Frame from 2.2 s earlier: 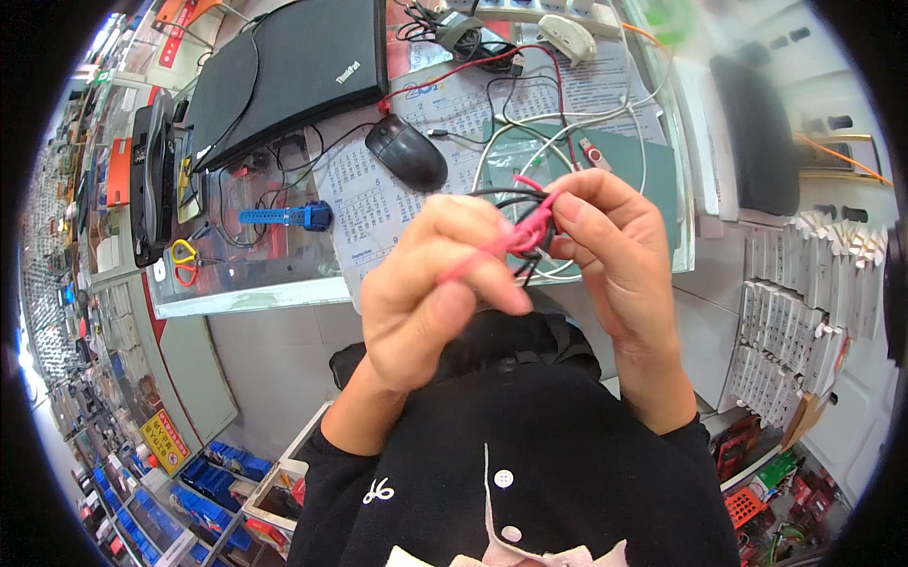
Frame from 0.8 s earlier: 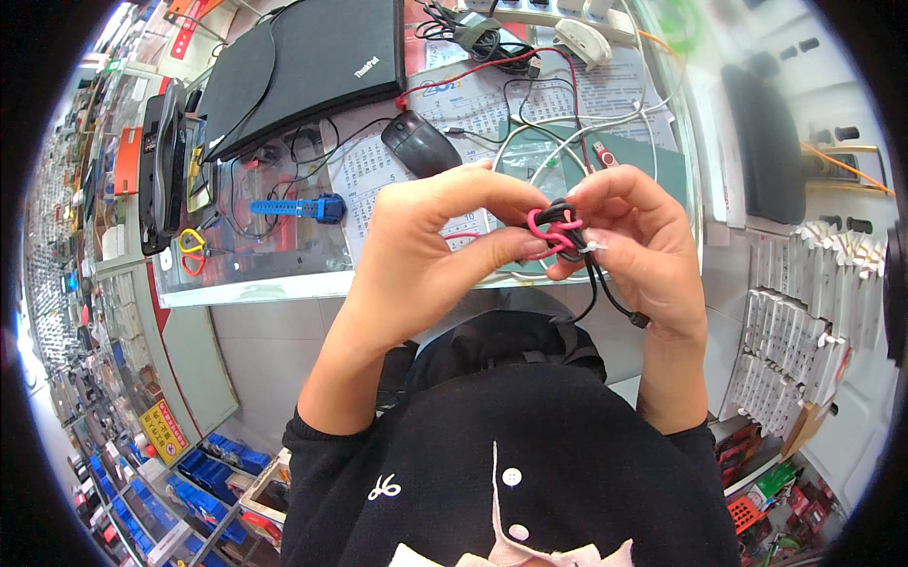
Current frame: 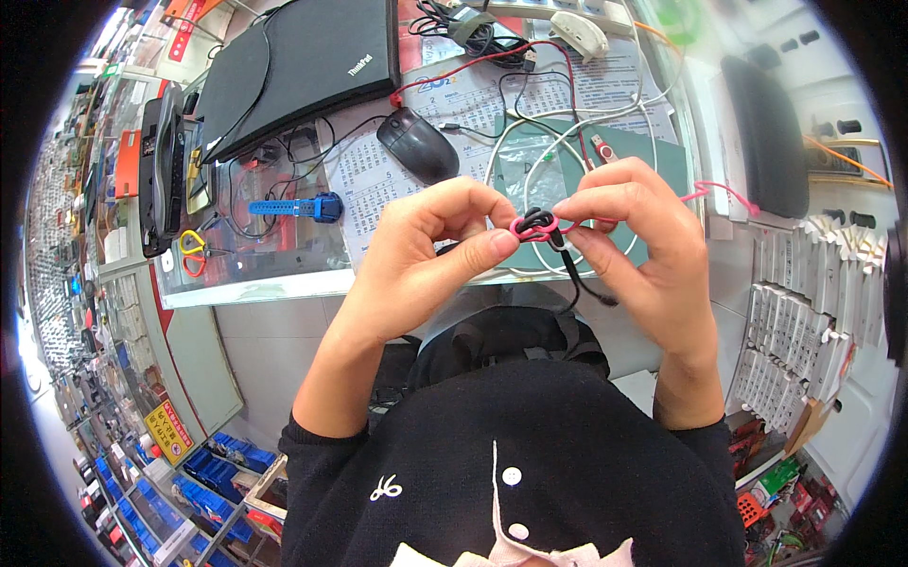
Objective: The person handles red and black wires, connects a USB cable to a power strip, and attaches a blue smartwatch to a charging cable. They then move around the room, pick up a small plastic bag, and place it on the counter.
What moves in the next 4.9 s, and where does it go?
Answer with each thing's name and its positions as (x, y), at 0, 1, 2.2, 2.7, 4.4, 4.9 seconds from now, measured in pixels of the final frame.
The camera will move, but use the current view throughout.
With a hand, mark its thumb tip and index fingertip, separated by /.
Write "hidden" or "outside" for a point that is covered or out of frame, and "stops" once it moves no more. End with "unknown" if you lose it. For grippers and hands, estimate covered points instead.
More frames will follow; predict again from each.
pink-red wire: (550, 231) (565, 221) (570, 223) (569, 215) (546, 226) (609, 223)
black USB cable bundle: (541, 227) (551, 238) (539, 235) (502, 209) (526, 224) (532, 197)
left hand: (514, 247)/(507, 228) (537, 256)/(532, 234) (515, 249)/(501, 229) (514, 236)/(502, 226) (525, 227)/(530, 192) (486, 206)/(486, 174)
right hand: (580, 238)/(570, 206) (597, 237)/(593, 219) (622, 271)/(641, 252) (664, 218)/(686, 219) (564, 236)/(581, 224) (717, 179)/(701, 194)

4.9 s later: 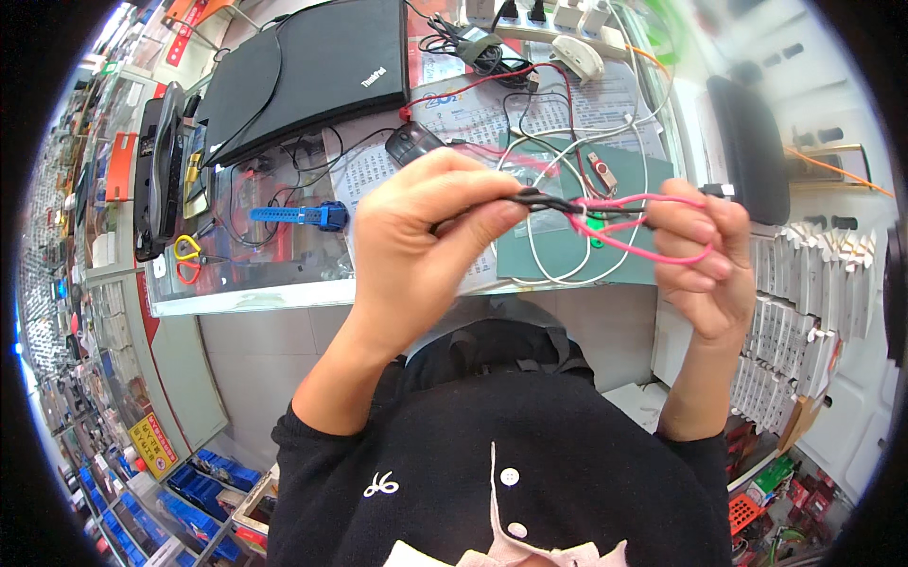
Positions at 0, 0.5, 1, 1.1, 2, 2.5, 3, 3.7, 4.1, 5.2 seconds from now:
pink-red wire: (617, 227) (629, 197) (600, 179) (571, 175) (555, 172) (552, 143) (515, 144) stops
black USB cable bundle: (553, 203) (460, 128) (408, 114) (407, 101) (536, 139) (512, 171) (497, 170) (510, 193) (502, 218) (493, 192)
left hand: (513, 210)/(513, 181) (389, 116)/(403, 106) (344, 75)/(376, 79) (349, 69)/(373, 71) (511, 129)/(526, 101) (469, 166)/(506, 135) (472, 204)/(451, 141) (416, 178)/(452, 134) (434, 159)/(449, 155) (410, 146)/(417, 128)
right hand: (708, 187)/(696, 199) (794, 229)/(790, 250) (708, 220)/(705, 235) (694, 236)/(690, 232) (578, 143)/(568, 140) (570, 111)/(563, 102) (532, 197)/(530, 180) (537, 227)/(531, 219) (533, 251)/(527, 248) (681, 227)/(625, 185)

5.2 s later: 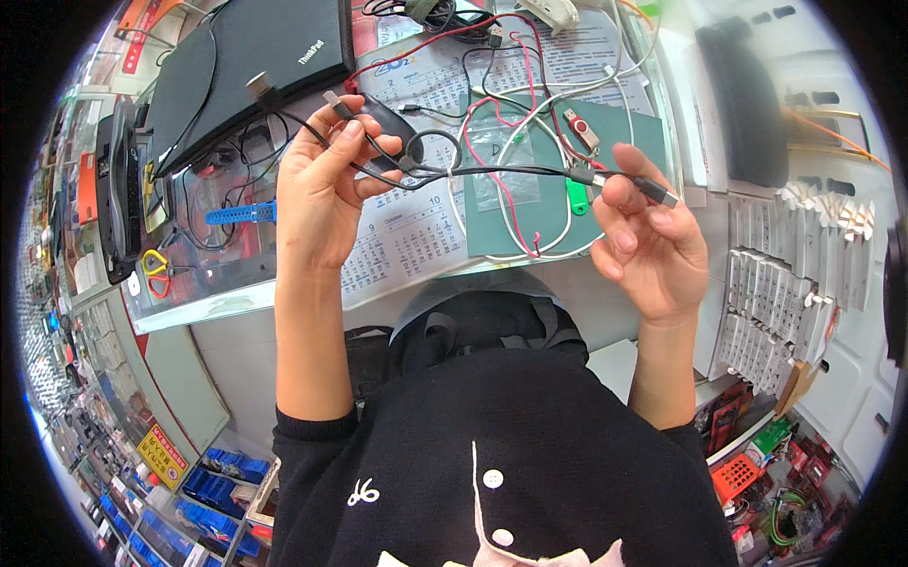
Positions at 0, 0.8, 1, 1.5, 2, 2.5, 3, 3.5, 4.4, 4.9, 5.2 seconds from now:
black USB cable bundle: (447, 170) (464, 180) (478, 193) (486, 189) (495, 201) (507, 217) (522, 222) (539, 202) (505, 218) stops
left hand: (348, 125)/(356, 103) (313, 151)/(304, 127) (328, 171)/(316, 140) (319, 195)/(303, 166) (329, 203)/(315, 177) (353, 198)/(336, 174) (369, 200)/(350, 175) (375, 198)/(381, 184) (373, 208)/(364, 192) (387, 201)/(375, 188) (397, 202)/(384, 187)
right hand: (680, 202)/(610, 151) (610, 218)/(590, 169) (641, 188)/(624, 136) (647, 184)/(635, 123) (650, 182)/(631, 133) (663, 187)/(646, 145) (639, 199)/(613, 149) (634, 166)/(609, 144) (590, 190)/(581, 170) (589, 194)/(588, 178) (589, 200)/(588, 183)

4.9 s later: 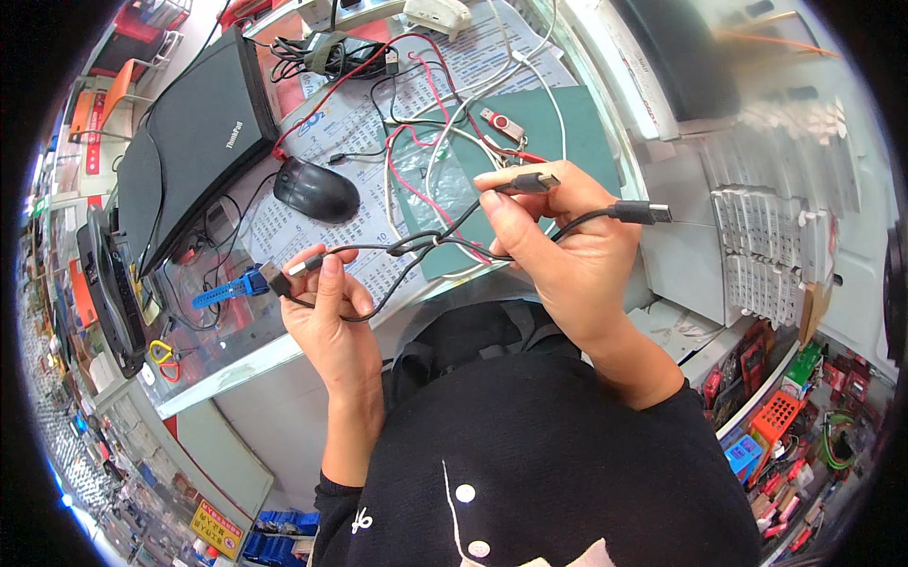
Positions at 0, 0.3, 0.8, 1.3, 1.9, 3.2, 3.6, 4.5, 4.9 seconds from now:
black USB cable bundle: (426, 241) (430, 243) (447, 218) (469, 227) (538, 184) (277, 228) (284, 123) (267, 56) (250, 62)
left hand: (323, 258)/(314, 247) (332, 256)/(321, 244) (328, 260)/(317, 246) (345, 263)/(325, 240) (419, 268)/(368, 257) (227, 190)/(240, 180) (262, 76)/(280, 82) (264, 16)/(270, 24) (250, 19)/(267, 11)
right hand: (490, 198)/(483, 182) (489, 205)/(482, 189) (548, 159)/(524, 142) (566, 146)/(538, 125) (672, 157)/(669, 111) (362, 182)/(358, 157) (343, 125)/(311, 80) (272, 50)/(272, 46) (276, 65)/(273, 58)

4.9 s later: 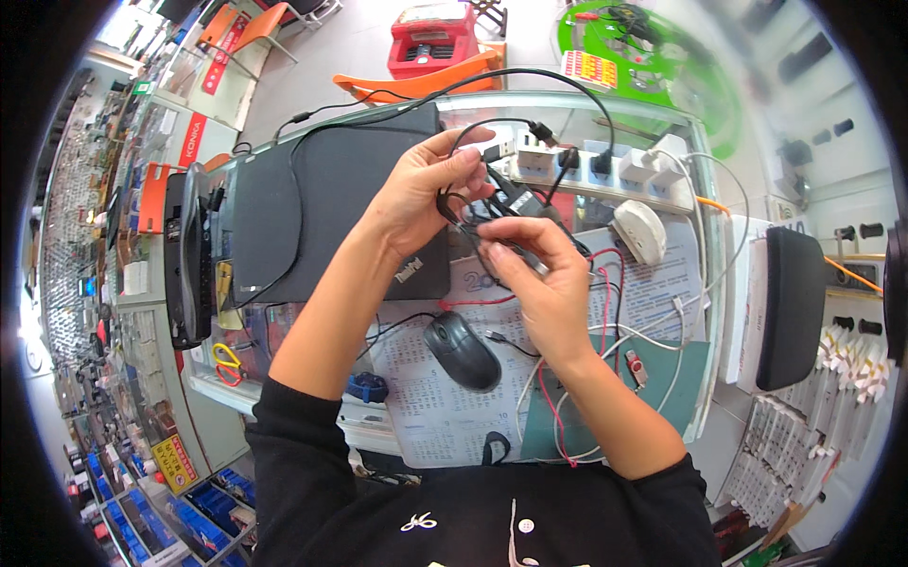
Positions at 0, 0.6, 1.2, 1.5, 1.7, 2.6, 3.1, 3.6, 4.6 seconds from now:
black USB cable bundle: (461, 210) (411, 249) (481, 190) (468, 187) (468, 187) (454, 189) (466, 209) (472, 200) (507, 175)
blue smartwatch: (367, 387) (367, 387) (367, 387) (367, 387) (367, 387) (367, 387) (383, 373) (422, 254) (492, 223)
left hand: (475, 145)/(490, 130) (423, 197)/(421, 182) (496, 136)/(515, 121) (496, 136)/(496, 133) (499, 136)/(494, 135) (349, 226)/(360, 186) (380, 389)/(375, 366) (377, 272)/(418, 226) (457, 207)/(476, 198)
right hand: (494, 249)/(491, 231) (452, 276)/(444, 256) (489, 229)/(487, 205) (478, 214)/(475, 196) (479, 210)/(475, 192) (524, 206)/(494, 162) (504, 208)/(484, 193) (503, 204)/(493, 185) (501, 250)/(501, 212)

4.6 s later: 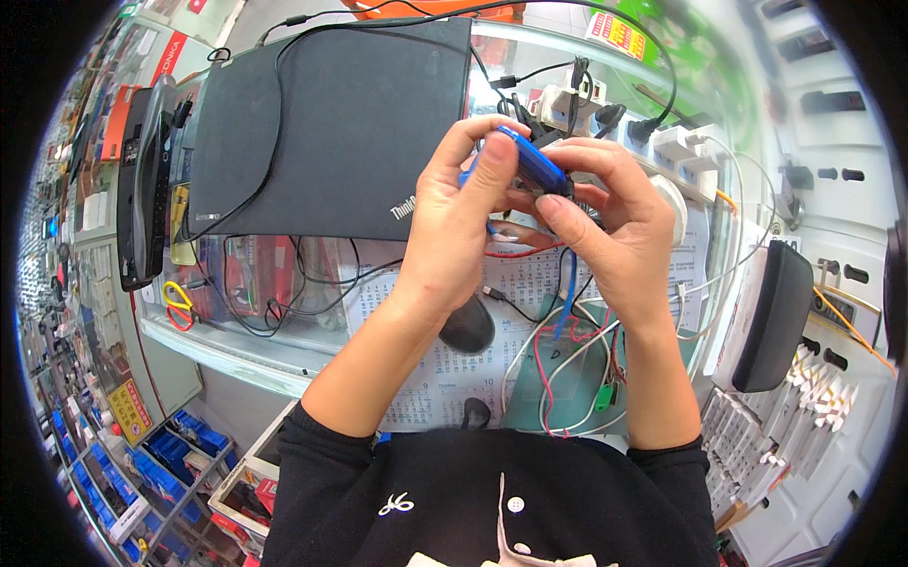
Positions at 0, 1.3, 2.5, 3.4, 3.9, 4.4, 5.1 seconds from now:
black USB cable bundle: (573, 113) (579, 91) (576, 59) (547, 68) (512, 79) (511, 66) (511, 66)
blue smartwatch: (532, 164) (553, 200) (536, 156) (529, 129) (444, 113) (457, 71) (467, 66)
left hand: (508, 136)/(520, 131) (541, 198)/(525, 178) (537, 148)/(520, 141) (320, 36)/(487, 88) (422, 68)/(421, 83) (440, 35)/(419, 64) (424, 76)/(434, 44)
right hand: (547, 200)/(553, 155) (600, 139)/(576, 112) (580, 137)/(576, 125) (557, 167)/(532, 149) (476, 167)/(475, 157) (523, 142)/(527, 105) (552, 120)/(545, 93)

